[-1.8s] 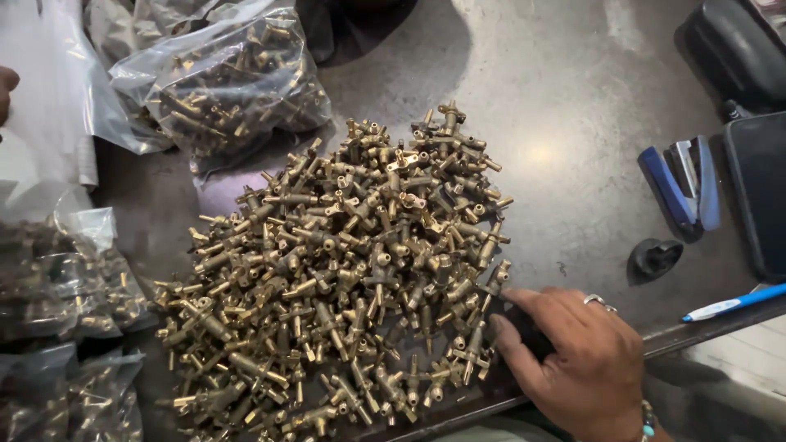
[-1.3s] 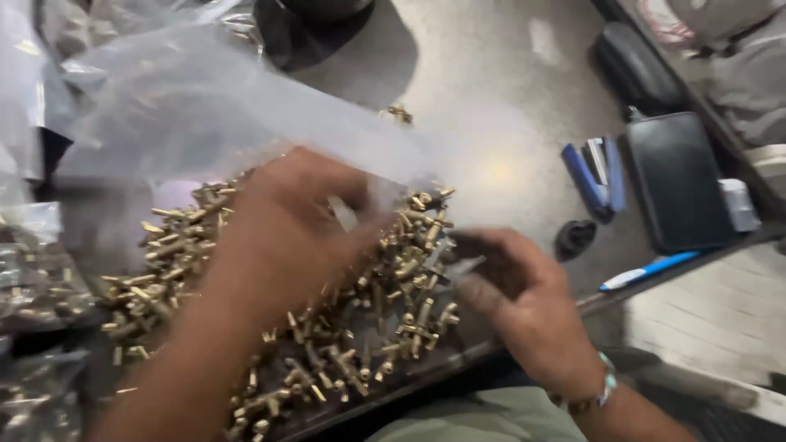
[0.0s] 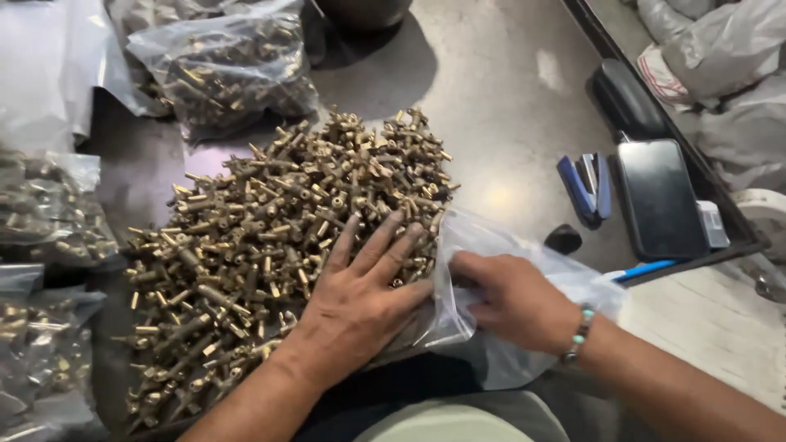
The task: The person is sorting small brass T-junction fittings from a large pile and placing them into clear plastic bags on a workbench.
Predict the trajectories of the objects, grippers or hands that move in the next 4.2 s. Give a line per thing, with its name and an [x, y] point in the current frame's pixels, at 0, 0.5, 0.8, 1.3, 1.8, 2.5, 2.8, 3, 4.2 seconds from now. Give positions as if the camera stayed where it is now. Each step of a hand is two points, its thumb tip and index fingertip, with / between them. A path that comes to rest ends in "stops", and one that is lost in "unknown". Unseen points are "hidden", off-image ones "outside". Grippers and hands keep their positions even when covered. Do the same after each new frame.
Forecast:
clear plastic bag: [522, 295] [426, 304] [488, 277] [536, 270] [574, 233] [509, 193] [498, 178] [485, 155] [541, 80]
left hand: [418, 311]/[429, 283] [348, 286]/[357, 268] [415, 306]/[414, 254] [432, 285]/[434, 270] [455, 208]/[467, 197] [456, 244]/[461, 228] [447, 233]/[450, 215] [473, 261]/[473, 236] [462, 211]/[442, 172]
right hand: [476, 297]/[460, 269] [385, 294]/[383, 260] [470, 233]/[473, 211] [520, 322]/[515, 317] [529, 250]/[517, 222] [505, 232]/[497, 194] [506, 232]/[487, 161] [502, 234]/[490, 170] [573, 153]/[567, 92]

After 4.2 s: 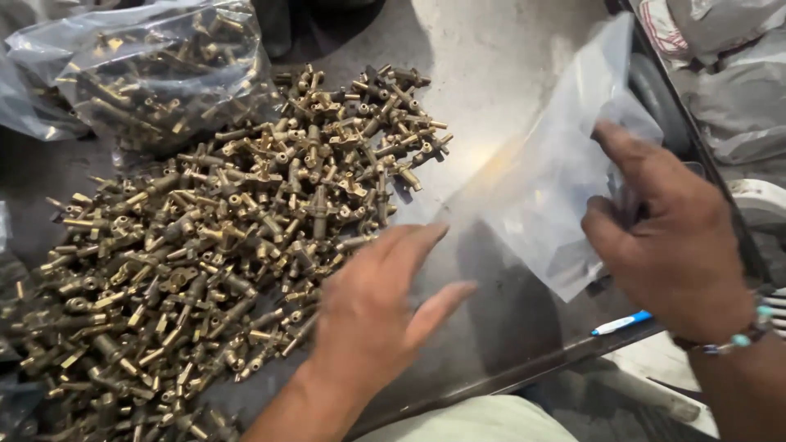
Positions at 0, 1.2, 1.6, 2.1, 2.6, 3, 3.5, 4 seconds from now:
clear plastic bag: [571, 166] [626, 168] [657, 166] [679, 166] [631, 179] [510, 179] [541, 188] [535, 192]
handful of brass fittings: hidden [454, 293] [452, 298] [453, 289] [446, 293] [460, 312] [483, 242] [470, 249]
left hand: [452, 278]/[430, 221] [439, 299]/[447, 243] [435, 217]/[469, 195] [465, 302]/[464, 236] [474, 318]/[473, 289] [486, 289]/[503, 265] [469, 242]/[470, 201] [449, 351]/[446, 316]
right hand: [589, 207]/[592, 132] [597, 208]/[639, 154] [627, 202]/[685, 137] [676, 200]/[715, 160] [599, 218]/[627, 176] [479, 282]/[464, 219] [505, 274]/[489, 195] [503, 265]/[495, 207]

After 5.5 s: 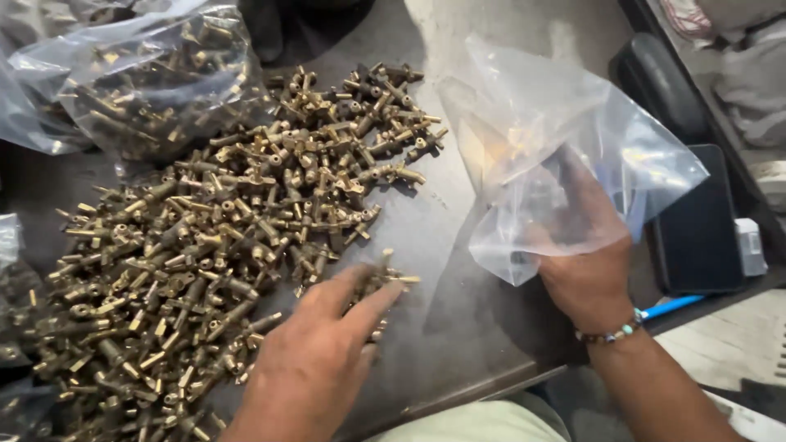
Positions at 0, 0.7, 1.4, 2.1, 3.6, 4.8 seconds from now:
clear plastic bag: [565, 153] [579, 151] [586, 153] [585, 149] [525, 145] [561, 129]
handful of brass fittings: [381, 282] [429, 306] [429, 306] [448, 287] [510, 170] hidden
left hand: [359, 347]/[381, 281] [367, 335]/[371, 298] [395, 390]/[391, 378] [402, 320]/[416, 296] [512, 135]/[512, 140] [357, 255]/[373, 203]
right hand: [521, 225]/[556, 153] [537, 219]/[581, 141] [535, 216]/[576, 140] [541, 209]/[584, 137] [532, 256]/[531, 154] [554, 184]/[599, 130]

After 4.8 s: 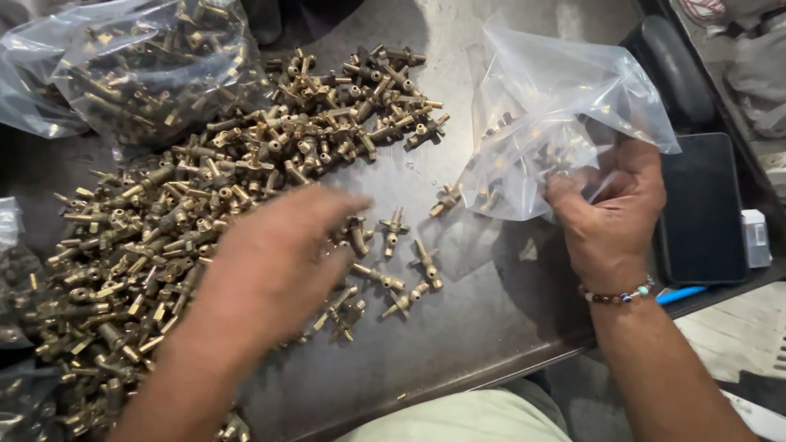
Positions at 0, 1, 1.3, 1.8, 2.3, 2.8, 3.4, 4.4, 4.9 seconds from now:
clear plastic bag: [559, 123] [556, 126] [562, 125] [562, 129] [494, 118] [588, 114] [582, 106] [548, 135] [549, 141]
handful of brass fittings: [405, 264] [450, 266] [463, 259] [485, 277] [498, 222] [562, 159] hidden hidden hidden
left hand: [349, 249]/[366, 196] [431, 312]/[426, 275] [467, 329]/[490, 217] [488, 310]/[487, 298] [526, 226]/[509, 228] [554, 105]/[566, 56] [424, 215]/[432, 170] [379, 365]/[384, 311] [426, 325]/[428, 294]
right hand: [550, 179]/[597, 124] [550, 181]/[601, 118] [551, 178]/[603, 112] [555, 181]/[610, 107] [523, 198]/[523, 99] [586, 177]/[607, 66] [611, 146]/[644, 76] [525, 193]/[567, 131] [524, 191]/[573, 125]

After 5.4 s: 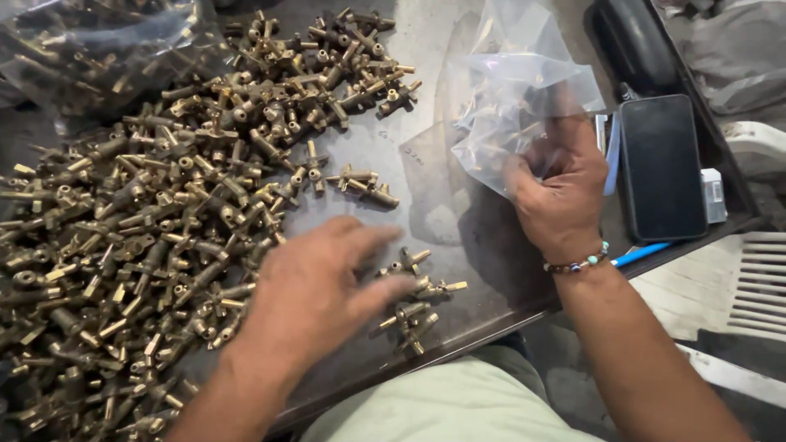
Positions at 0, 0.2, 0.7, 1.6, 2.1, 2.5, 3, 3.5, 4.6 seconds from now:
clear plastic bag: [518, 101] [528, 104] [521, 103] [521, 101] [536, 99] [561, 36] [598, 83] [539, 100] [529, 100]
handful of brass fittings: [415, 298] [420, 293] [426, 302] [443, 302] [434, 309] [546, 121] hidden hidden hidden
handful of brass fittings: hidden hidden hidden hidden hidden hidden hidden [388, 194] [408, 232]
left hand: [400, 269]/[392, 229] [413, 289]/[413, 247] [443, 345]/[442, 265] [417, 342]/[466, 286] [420, 325]/[451, 303] [572, 161]/[577, 103] [443, 24]/outside [361, 181]/[394, 157] [416, 260]/[418, 191]
right hand: [511, 157]/[555, 83] [507, 157]/[552, 80] [510, 158]/[552, 84] [511, 161]/[553, 88] [539, 162]/[562, 70] [535, 168]/[566, 41] [629, 114]/[687, 14] [552, 156]/[613, 85] [540, 152]/[593, 85]

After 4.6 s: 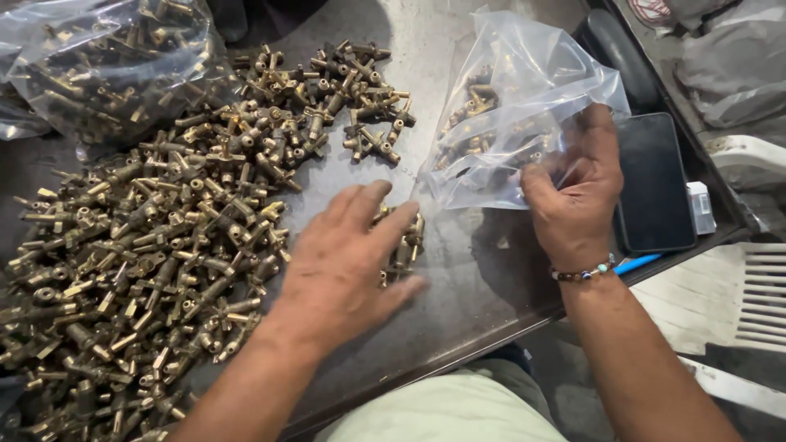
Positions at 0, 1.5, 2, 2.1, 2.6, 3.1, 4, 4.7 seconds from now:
clear plastic bag: [516, 117] [646, 64] [528, 113] [530, 115] [513, 122] [519, 124] [528, 119] [545, 113]
handful of brass fittings: hidden hidden hidden [408, 208] [404, 262] [407, 261] [437, 250] [521, 130]
left hand: [411, 273]/[412, 206] outside [422, 163]/[421, 141] [416, 186]/[418, 160] [349, 254]/[353, 228] [392, 297]/[379, 244] [471, 272]/[450, 243] [511, 123]/[535, 77]
right hand: [528, 166]/[576, 101] [636, 109]/outside [524, 164]/[563, 97] [522, 162]/[561, 95] [516, 168]/[562, 89] [515, 165]/[555, 95] [539, 167]/[579, 73] [547, 166]/[571, 80]

